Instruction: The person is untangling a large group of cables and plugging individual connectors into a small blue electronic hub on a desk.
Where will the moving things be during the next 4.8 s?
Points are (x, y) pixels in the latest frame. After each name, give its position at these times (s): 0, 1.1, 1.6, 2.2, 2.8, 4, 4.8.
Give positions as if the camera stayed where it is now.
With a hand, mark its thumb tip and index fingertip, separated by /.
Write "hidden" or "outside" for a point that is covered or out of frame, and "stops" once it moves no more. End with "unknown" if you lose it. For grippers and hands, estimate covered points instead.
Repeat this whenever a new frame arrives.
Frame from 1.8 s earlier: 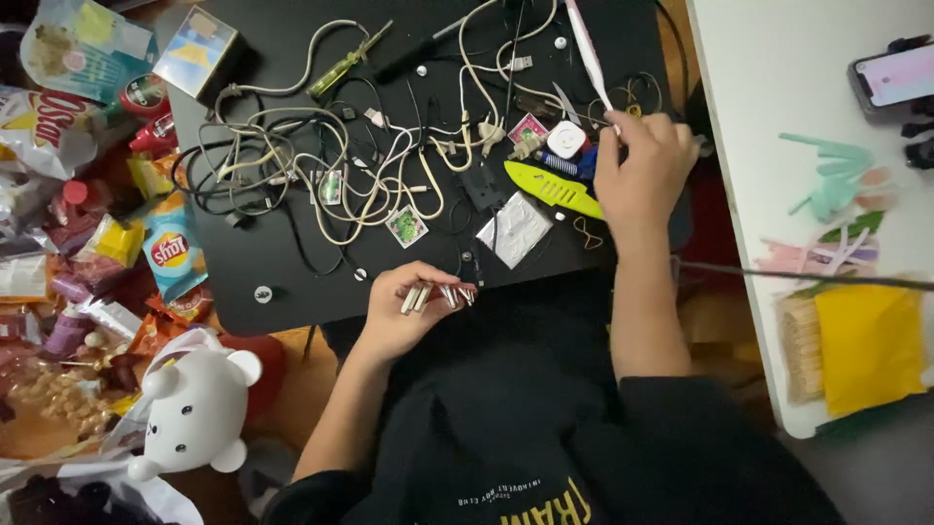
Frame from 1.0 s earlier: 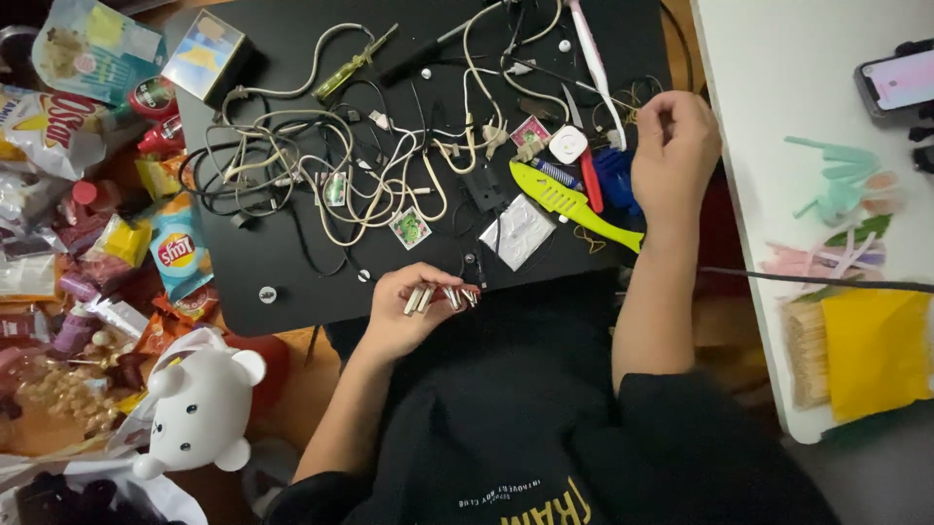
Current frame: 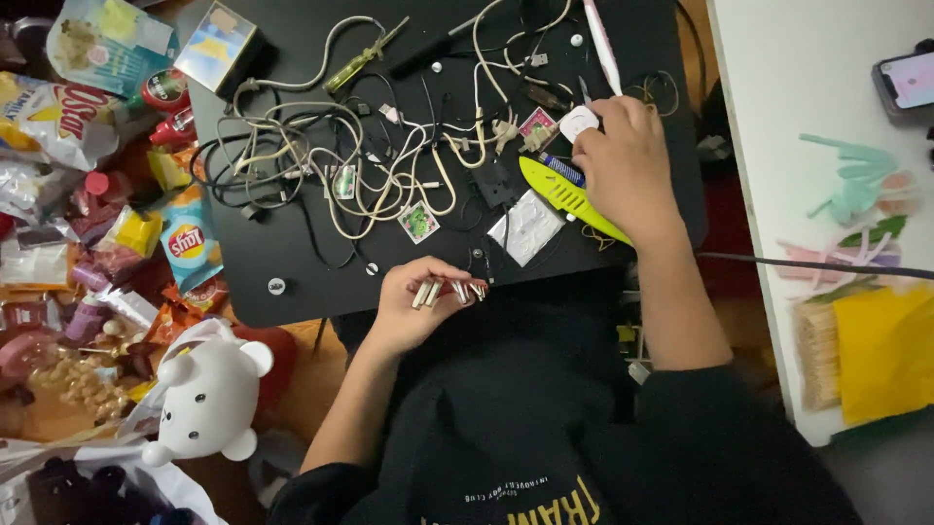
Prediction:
right hand: (579, 157)/(581, 150) (592, 175)/(588, 171) (593, 185)/(599, 173) (596, 161)/(601, 162) (593, 162)/(592, 159) (575, 159)/(574, 163) (572, 164)/(576, 160)

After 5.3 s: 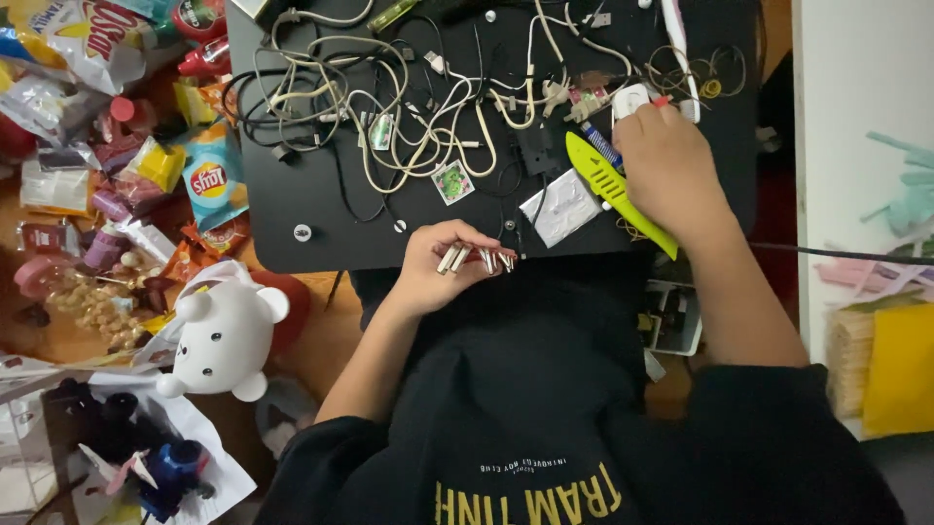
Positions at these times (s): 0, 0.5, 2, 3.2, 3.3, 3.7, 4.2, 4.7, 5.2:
hex key set in red holder: (476, 260) (468, 295) (483, 322) (493, 323) (490, 321) (482, 314) (475, 277) (493, 279) (606, 320)
single thin hex key: hidden (541, 294) (552, 338) hidden hidden hidden hidden hidden hidden
left hand: (499, 266)/(496, 240) (496, 292)/(487, 270) (500, 336)/(506, 322) (496, 332)/(520, 314) (500, 330)/(516, 311) (512, 314)/(498, 289) (484, 271)/(468, 249) (527, 280)/(525, 279) (591, 312)/(601, 307)
right hand: (622, 146)/(623, 142) (565, 291)/(577, 313) (579, 342)/(584, 358) (534, 298)/(533, 303) (537, 295)/(534, 290) (500, 334)/(480, 260) (482, 313)/(486, 339) (521, 317)/(515, 307) (635, 320)/(604, 302)

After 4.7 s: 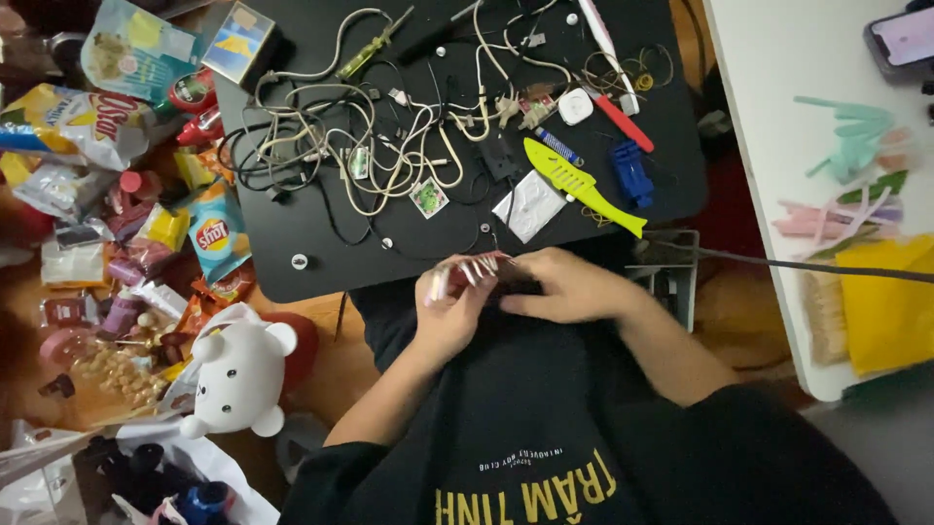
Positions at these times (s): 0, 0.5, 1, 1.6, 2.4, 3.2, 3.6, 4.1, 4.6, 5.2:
hex key set in red holder: (470, 273) (578, 294) (699, 286) (690, 284) (676, 273) (690, 270) hidden hidden hidden hidden
left hand: (498, 267)/(499, 268) (565, 290)/(573, 284) (518, 278)/(516, 256) (502, 278)/(504, 273) (493, 269)/(496, 265) (488, 273)/(492, 271) (487, 275)/(492, 271) (475, 243)/(467, 232) (460, 237)/(463, 229) (458, 224)/(458, 209)
right hand: (502, 305)/(495, 297) (603, 290)/(572, 277) (749, 287)/(688, 271) (724, 286)/(691, 277) (699, 287)/(687, 267) (687, 278)/(690, 254) (659, 290)/(698, 272) (510, 238)/(505, 242) (503, 241)/(501, 250) (506, 243)/(503, 254)

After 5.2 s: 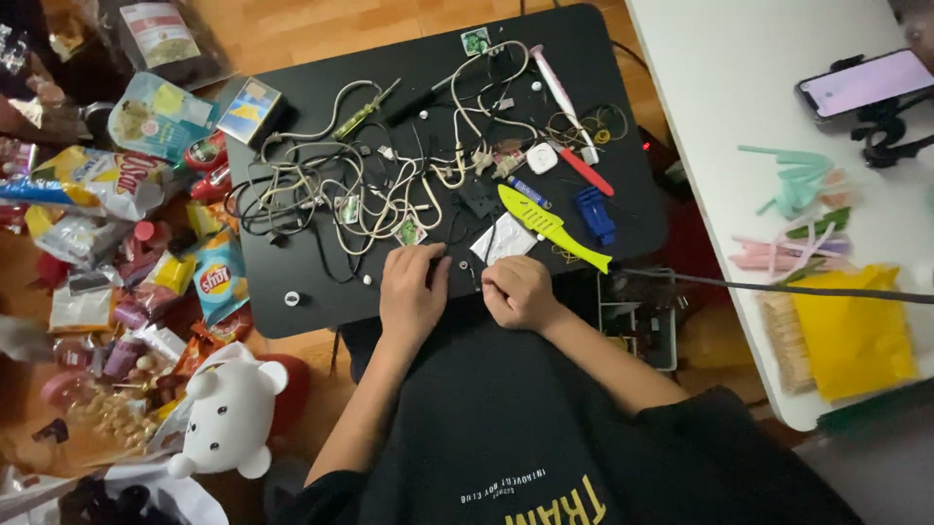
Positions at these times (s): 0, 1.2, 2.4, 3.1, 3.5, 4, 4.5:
left hand: (444, 260)/(443, 246) (449, 269)/(445, 257) (303, 291)/(278, 281) (381, 308)/(377, 303) (429, 335)/(431, 324) (352, 354)/(340, 346) (365, 348)/(347, 339)
right hand: (488, 277)/(486, 287) (485, 281)/(483, 287) (469, 285)/(473, 289) (514, 279)/(513, 284) (516, 282)/(499, 272) (670, 292)/(663, 289) (642, 254)/(646, 256)

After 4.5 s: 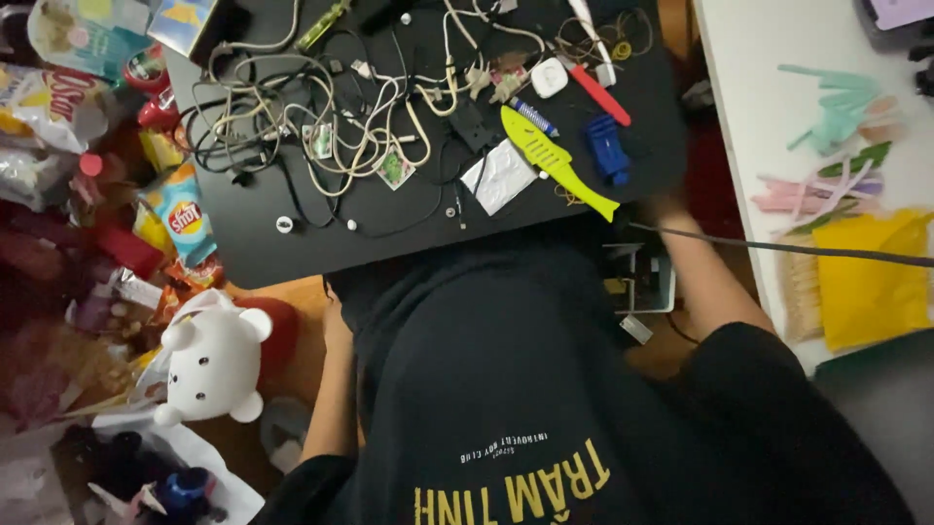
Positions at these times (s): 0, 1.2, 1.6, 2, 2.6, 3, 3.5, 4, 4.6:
blue hinged plastic case: hidden (652, 284) (410, 282) (379, 258) (401, 234) (398, 230) (393, 226) (400, 215) (400, 215)
left hand: (355, 290)/(336, 280) (339, 333)/(349, 341) (418, 345)/(363, 246) (363, 269)/(378, 256) (440, 260)/(391, 215) (442, 258)/(395, 208) (435, 258)/(392, 200) (380, 267)/(348, 239) (337, 230)/(335, 232)
right hand: (650, 188)/(653, 190) (660, 250)/(632, 272) (458, 264)/(423, 246) (453, 230)/(435, 218) (434, 221)/(432, 225) (414, 228)/(418, 231) (425, 225)/(427, 237) (535, 185)/(528, 175) (533, 180)/(535, 172)

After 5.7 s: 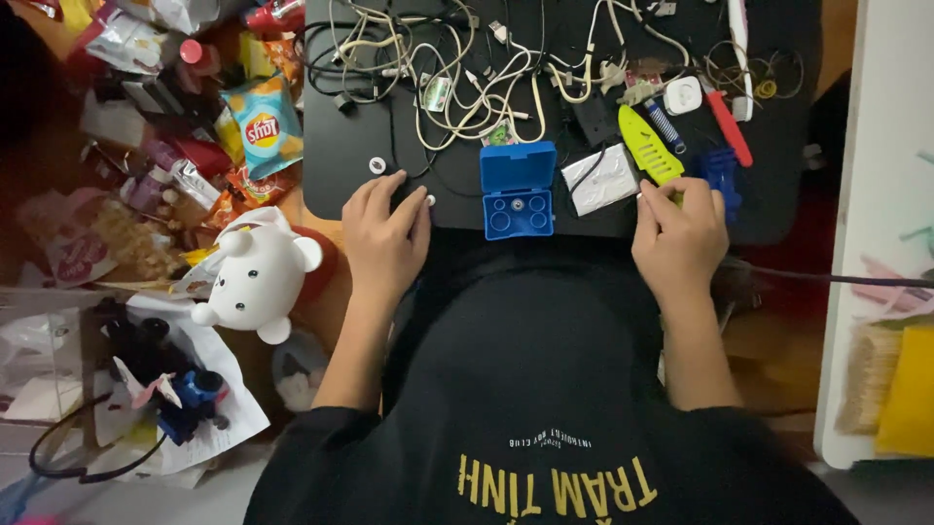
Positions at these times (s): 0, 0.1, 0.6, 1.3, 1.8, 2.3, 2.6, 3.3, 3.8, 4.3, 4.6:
large metal calibration weight: (376, 165) (376, 165) (395, 170) (458, 202) (501, 225) (507, 222) (506, 222) (504, 222) (504, 222) (504, 222) hidden
left hand: (423, 199)/(424, 192) (424, 194)/(420, 183) (396, 174)/(396, 160) (503, 224)/(504, 218) (508, 230)/(503, 212) (507, 226)/(511, 215) (509, 226)/(512, 217) (390, 102)/(396, 74) (397, 86)/(393, 94) (516, 199)/(526, 199) (548, 199)/(540, 201)
right hand: (646, 191)/(642, 185) (647, 192)/(642, 186) (688, 188)/(678, 183) (774, 164)/(764, 152) (756, 160)/(742, 154) (574, 245)/(561, 252) (561, 226)/(557, 238) stops

